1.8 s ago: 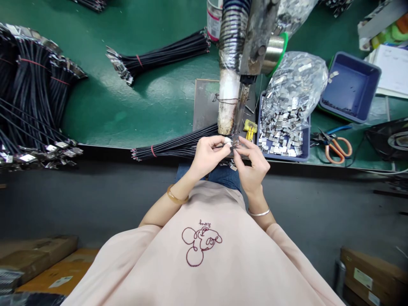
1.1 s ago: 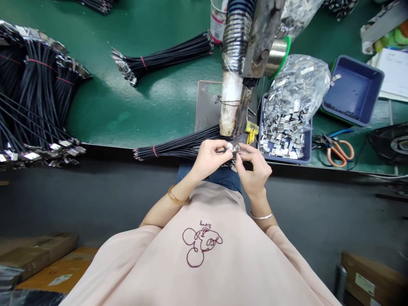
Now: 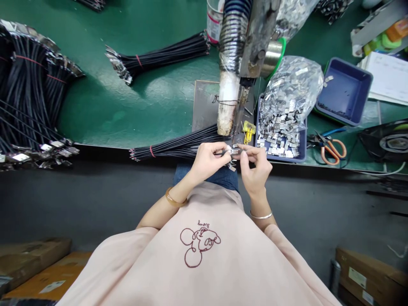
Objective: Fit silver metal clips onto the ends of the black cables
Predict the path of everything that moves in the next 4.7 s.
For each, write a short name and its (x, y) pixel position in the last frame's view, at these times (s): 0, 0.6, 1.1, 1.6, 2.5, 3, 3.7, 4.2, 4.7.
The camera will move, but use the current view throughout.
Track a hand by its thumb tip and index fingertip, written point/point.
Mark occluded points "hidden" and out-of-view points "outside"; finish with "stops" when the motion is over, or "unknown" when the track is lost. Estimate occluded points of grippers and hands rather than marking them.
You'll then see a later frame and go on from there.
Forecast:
left hand: (228, 155)/(229, 158) (230, 156)/(229, 159) (226, 158)/(226, 162) (233, 152)/(230, 157) (234, 152)/(230, 153) (223, 152)/(224, 153) (219, 152)/(210, 159) (187, 162)/(201, 157) (187, 153)/(199, 153)
right hand: (241, 153)/(242, 155) (242, 156)/(241, 154) (232, 155)/(232, 158) (241, 156)/(241, 156) (236, 157)/(236, 161) (297, 157)/(301, 153) (275, 142)/(274, 145) stops

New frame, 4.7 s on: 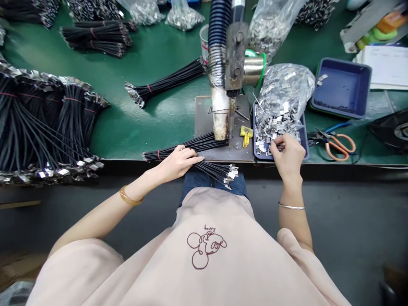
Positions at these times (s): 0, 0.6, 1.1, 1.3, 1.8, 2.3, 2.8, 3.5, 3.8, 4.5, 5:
silver metal clip: hidden (273, 143) (263, 146) (254, 148) (249, 149) (229, 155) (228, 156) (225, 155) (226, 154) (226, 151) (226, 148)
left hand: (191, 160)/(202, 159) (206, 154)/(206, 154) (215, 154)/(219, 155) (217, 157)/(219, 158) (219, 149)/(222, 150) (227, 156)/(227, 160) (226, 159)/(225, 163) (226, 157)/(224, 163) (228, 158)/(229, 161) (229, 153)/(229, 158) (226, 154)/(228, 156)
right hand: (274, 143)/(274, 146) (273, 142)/(273, 145) (269, 144)/(272, 147) (256, 150)/(257, 152) (252, 153)/(251, 154) (233, 158)/(232, 158) (232, 158)/(232, 158) (231, 157)/(229, 158) (239, 160)/(235, 157) (234, 162)/(233, 163) (235, 157)/(234, 159)

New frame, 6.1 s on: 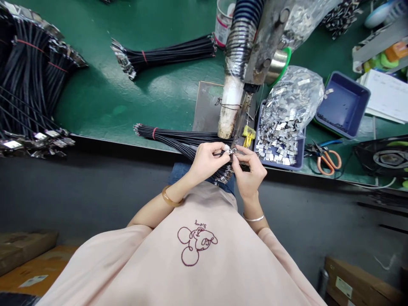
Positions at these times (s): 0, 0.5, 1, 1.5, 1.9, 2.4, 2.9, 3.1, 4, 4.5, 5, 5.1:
silver metal clip: (227, 149) (227, 151) (227, 146) (227, 150) (226, 157) (225, 157) (225, 156) (225, 152) (228, 147) (229, 159) hidden hidden
left hand: (226, 154)/(225, 159) (227, 154)/(228, 156) (228, 151)/(227, 155) (227, 155)/(226, 160) (221, 163)/(225, 165) (225, 159)/(224, 165) (227, 160)/(224, 166) (227, 156)/(225, 162) (230, 152)/(227, 155) (227, 160)/(226, 164) (221, 148)/(218, 151) (221, 143)/(219, 148)
right hand: (235, 157)/(234, 160) (234, 158)/(233, 160) (234, 153)/(232, 155) (237, 156)/(238, 159) (236, 155)/(238, 158) (237, 162)/(235, 158) (246, 160)/(243, 159) (262, 161)/(265, 154) (235, 158)/(234, 161) (276, 166)/(275, 166) (279, 149)/(280, 153) (276, 150)/(276, 153)

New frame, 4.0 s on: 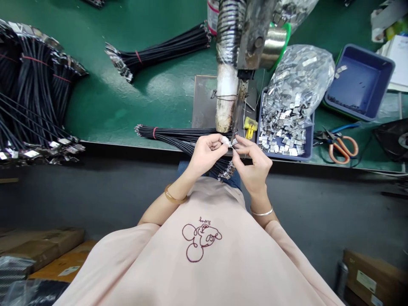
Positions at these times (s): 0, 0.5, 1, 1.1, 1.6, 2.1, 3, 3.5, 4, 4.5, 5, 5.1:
silver metal clip: (227, 141) (230, 153) hidden hidden hidden hidden hidden hidden hidden hidden hidden hidden
silver metal clip: hidden hidden hidden (280, 141) (279, 145) (229, 149) (225, 148) (225, 148) (226, 146) (226, 141) stops
left hand: (230, 146)/(227, 149) (228, 155)/(227, 159) (222, 142)/(219, 146) (221, 138)/(220, 143) (227, 148)/(226, 151) (227, 151)/(228, 154) (227, 151)/(226, 156) (228, 154)/(226, 157) (230, 149)/(228, 155) (228, 147)/(227, 150) stops
right hand: (236, 152)/(234, 155) (279, 157)/(278, 157) (284, 139)/(286, 143) (281, 140)/(281, 143) (279, 142)/(281, 147) (233, 152)/(232, 153) (234, 153)/(231, 153) (240, 154)/(239, 155) (234, 157)/(232, 158) (236, 151)/(234, 152) stops

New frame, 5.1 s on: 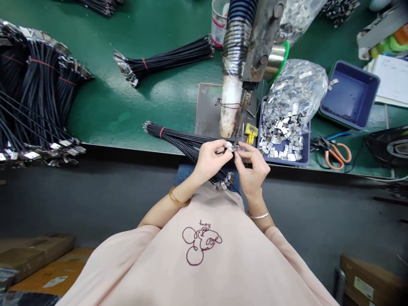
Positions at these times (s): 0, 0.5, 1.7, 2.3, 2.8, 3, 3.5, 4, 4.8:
silver metal clip: (229, 145) (229, 147) (230, 147) (232, 157) (230, 156) (229, 153) (229, 146) (230, 148) (230, 150)
left hand: (230, 152)/(229, 155) (230, 153)/(228, 158) (230, 152)/(229, 156) (230, 159)/(233, 161) (231, 159)/(231, 164) (231, 157)/(229, 163) (231, 150)/(226, 157) (231, 153)/(227, 159) (230, 156)/(228, 160)
right hand: (238, 154)/(236, 155) (237, 154)/(236, 156) (237, 154)/(235, 156) (243, 151)/(245, 154) (242, 158)/(238, 156) (256, 157)/(257, 154) (238, 154)/(235, 154) (238, 158)/(237, 160) (238, 160)/(237, 162)

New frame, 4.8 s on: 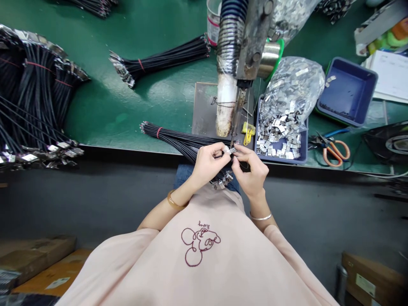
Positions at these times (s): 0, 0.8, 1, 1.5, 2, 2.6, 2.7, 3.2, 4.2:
silver metal clip: hidden hidden hidden hidden hidden (275, 144) (282, 142) (231, 159) (227, 155)
left hand: (227, 155)/(226, 160) (217, 155)/(220, 146) (217, 153)/(219, 144) (215, 140)/(217, 135) (217, 142)/(217, 145) (216, 149)/(217, 151) (217, 150)/(220, 150) (230, 160)/(229, 164) (229, 158)/(228, 160)
right hand: (235, 159)/(234, 161) (284, 155)/(289, 146) (279, 147)/(283, 149) (276, 145)/(276, 148) (280, 148)/(279, 150) (277, 143)/(278, 145) (280, 142)/(283, 145) (234, 160)/(239, 161) (231, 156)/(231, 157)

